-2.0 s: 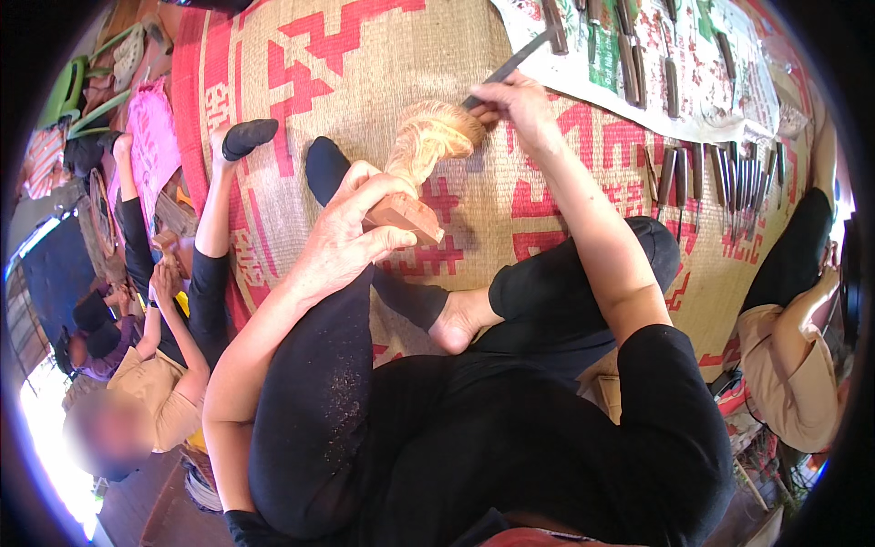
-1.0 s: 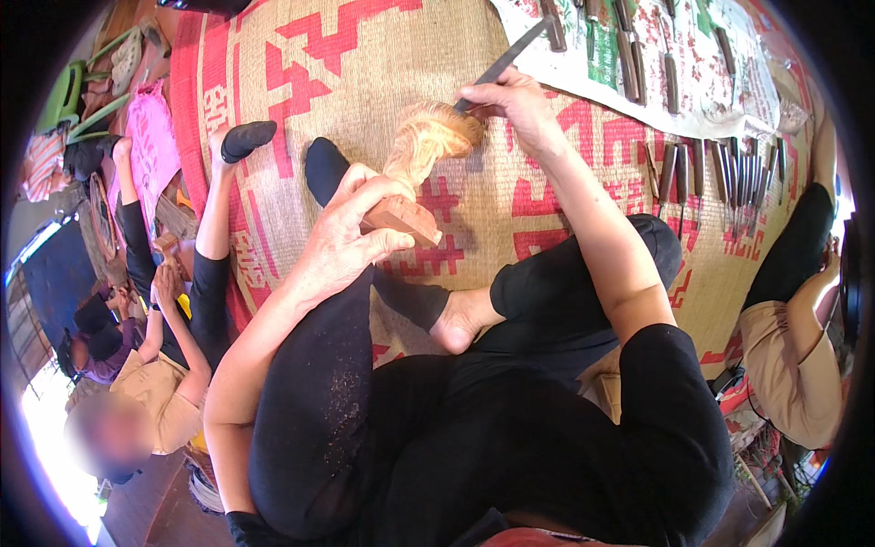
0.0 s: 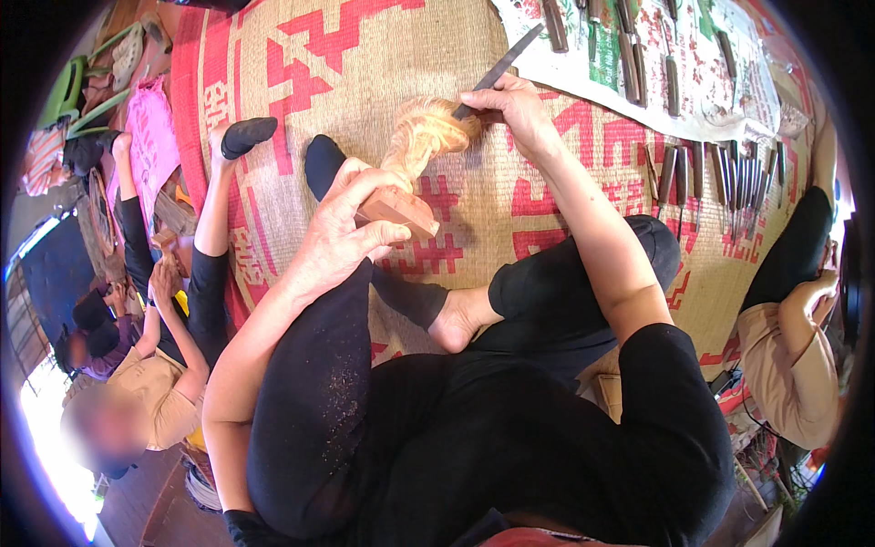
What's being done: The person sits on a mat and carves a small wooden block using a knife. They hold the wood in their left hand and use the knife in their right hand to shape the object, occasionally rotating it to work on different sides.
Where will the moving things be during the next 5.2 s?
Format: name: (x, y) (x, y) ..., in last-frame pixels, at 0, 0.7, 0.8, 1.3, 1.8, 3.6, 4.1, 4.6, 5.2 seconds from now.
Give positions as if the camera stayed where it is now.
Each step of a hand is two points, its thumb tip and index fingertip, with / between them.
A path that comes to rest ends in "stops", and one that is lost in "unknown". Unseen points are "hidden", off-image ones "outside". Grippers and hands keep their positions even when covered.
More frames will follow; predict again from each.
carved wooden figurine with block base: (410, 160) (408, 162) (409, 162) (407, 158) (397, 153) (404, 156) (402, 156) (395, 181) (389, 181)
long dark metal carving knife: (498, 70) (497, 65) (497, 70) (525, 57) (519, 60) (524, 61) (524, 56) (507, 60) (492, 72)
left hand: (408, 232)/(409, 189) (405, 236)/(405, 193) (405, 238)/(404, 193) (400, 232)/(399, 187) (392, 219)/(382, 179) (397, 227)/(391, 186) (396, 232)/(391, 190) (380, 256)/(395, 226) (369, 249)/(378, 202)
right hand: (466, 94)/(467, 94) (467, 88)/(468, 90) (466, 96)/(469, 96) (489, 76)/(487, 78) (481, 82)/(483, 83) (485, 79)/(488, 84) (488, 73)/(491, 77) (472, 89)/(477, 88) (459, 105)/(466, 104)

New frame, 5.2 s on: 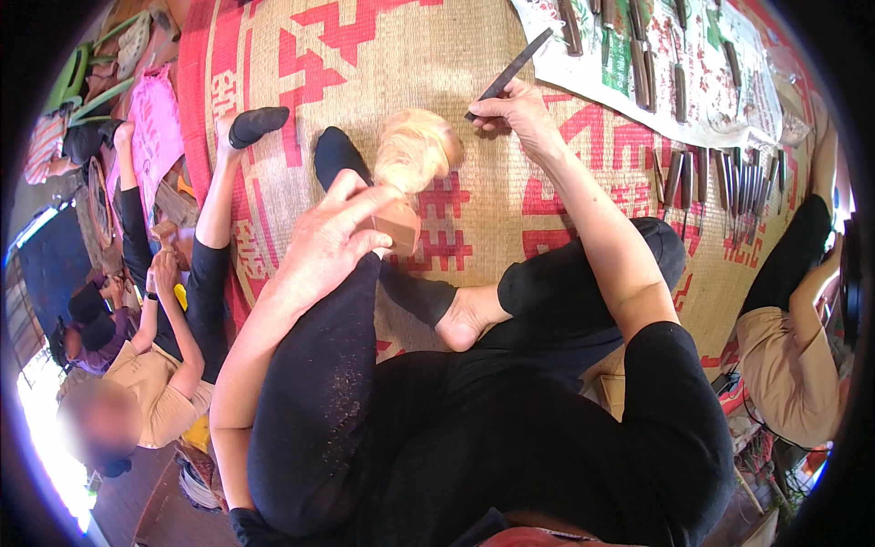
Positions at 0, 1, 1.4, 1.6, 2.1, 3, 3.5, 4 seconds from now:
carved wooden figurine with block base: (406, 174) (419, 180) (425, 185) (430, 187) (442, 186) (448, 181) (446, 180) (418, 154)
long dark metal carving knife: (509, 72) (505, 85) (501, 80) (491, 85) (493, 80) (492, 80) (499, 77) (521, 59)
left hand: (383, 242)/(395, 195) (400, 247)/(404, 200) (399, 253)/(411, 208) (399, 253)/(418, 209) (402, 248)/(435, 214) (407, 242)/(427, 182) (434, 199)/(400, 173) (414, 205)/(393, 181)
right hand: (474, 103)/(481, 102) (469, 109)/(469, 109) (467, 112)/(467, 111) (459, 119)/(456, 118) (464, 115)/(463, 115) (461, 121)/(462, 124) (460, 120)/(457, 120) (481, 89)/(483, 87)

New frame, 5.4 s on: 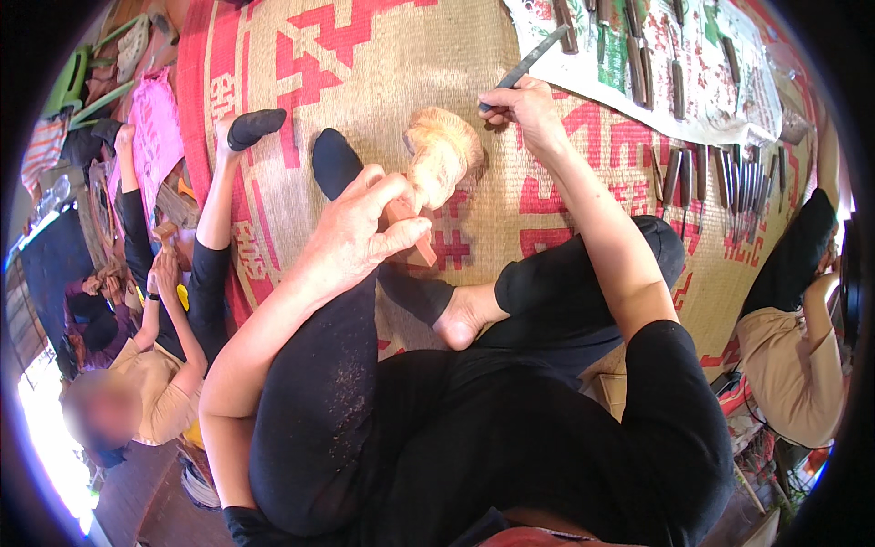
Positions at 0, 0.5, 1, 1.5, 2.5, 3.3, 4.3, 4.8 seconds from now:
carved wooden figurine with block base: (432, 178) (433, 178) (433, 178) (435, 179) (441, 181) (449, 185) (454, 187) (461, 189)
long dark metal carving knife: (522, 67) (509, 67) (495, 74) (490, 80) (515, 66) (512, 63) (489, 69) (501, 59)
left hand: (427, 224)/(405, 209) (429, 235)/(412, 206) (428, 228)/(409, 203) (432, 227)/(410, 205) (437, 240)/(413, 217) (435, 260)/(428, 223) (441, 277)/(439, 232) (446, 276)/(450, 238)
right hand: (481, 95)/(481, 98) (471, 100)/(474, 101) (458, 113)/(458, 112) (455, 117)/(456, 117) (475, 99)/(474, 100) (476, 99)/(475, 98) (455, 117)/(450, 111) (466, 104)/(466, 103)

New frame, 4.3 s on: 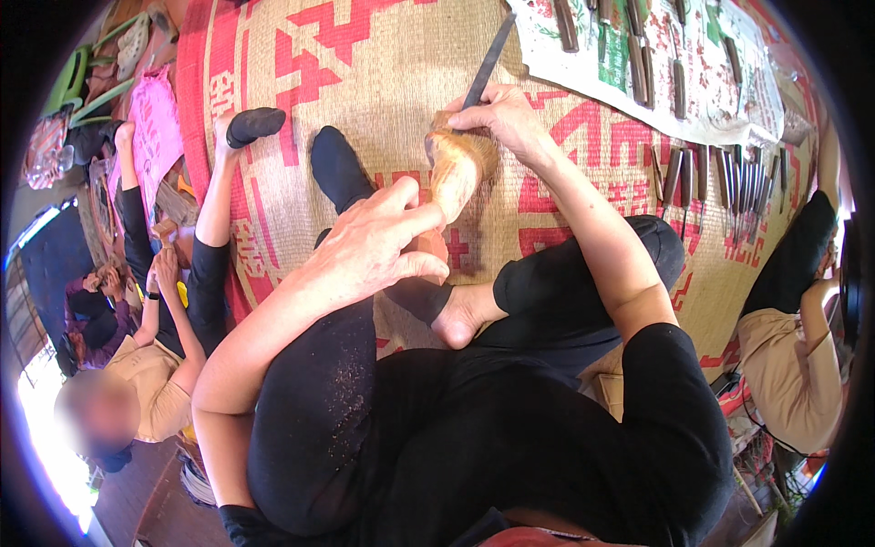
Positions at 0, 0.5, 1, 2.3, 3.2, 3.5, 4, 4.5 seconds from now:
carved wooden figurine with block base: (451, 186) (458, 188) (462, 193) (468, 194) (464, 192) stops
long dark metal carving knife: (487, 67) (499, 57) (498, 63) (511, 50) (514, 53) (509, 52) (510, 59) (489, 66)
left hand: (438, 277)/(435, 231) (443, 275)/(447, 237) (444, 280)/(451, 251) (447, 288)/(458, 259) (445, 286)/(456, 256) (443, 286)/(456, 254) (437, 283)/(443, 258) (438, 281)/(446, 254)
right hand: (453, 116)/(448, 110) (464, 102)/(464, 101) (464, 108)/(463, 106) (475, 98)/(479, 99) (476, 101)/(479, 101) (475, 101)/(478, 104) (474, 106)/(477, 107) (461, 119)/(459, 114)

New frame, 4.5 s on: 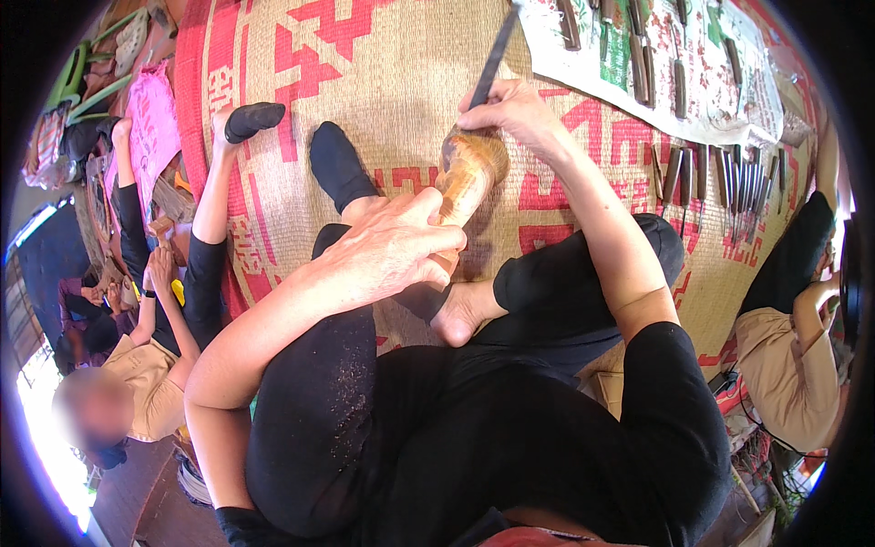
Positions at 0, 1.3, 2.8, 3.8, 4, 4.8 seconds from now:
long dark metal carving knife: (492, 63) (502, 56) (497, 61) (517, 53) (493, 60) (495, 61)
left hand: (439, 277)/(448, 250) (445, 277)/(454, 241) (441, 275)/(449, 236) (437, 263)/(446, 226) stops
right hand: (463, 115)/(461, 110) (471, 107)/(471, 105) (462, 105)/(463, 104) (476, 84)/(478, 86) (457, 108)/(455, 103) (458, 106)/(457, 103)

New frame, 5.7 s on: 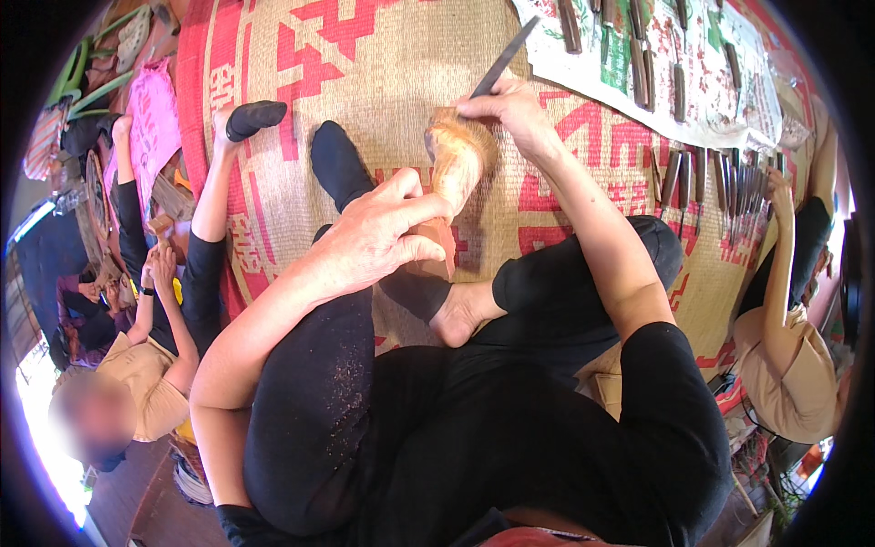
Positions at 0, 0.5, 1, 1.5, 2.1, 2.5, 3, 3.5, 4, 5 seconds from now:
long dark metal carving knife: (502, 62) (517, 59) (509, 61) (492, 66) (518, 60) (516, 64) (492, 70) (510, 66) (520, 63) (492, 75)
left hand: (436, 256)/(445, 220) (439, 254)/(445, 218) (437, 257)/(443, 220) (438, 257)/(444, 221) (440, 259)/(445, 221) (437, 256)/(444, 221) (440, 247)/(442, 210) (438, 245)/(435, 211) (440, 248)/(433, 214) (434, 238)/(422, 198)

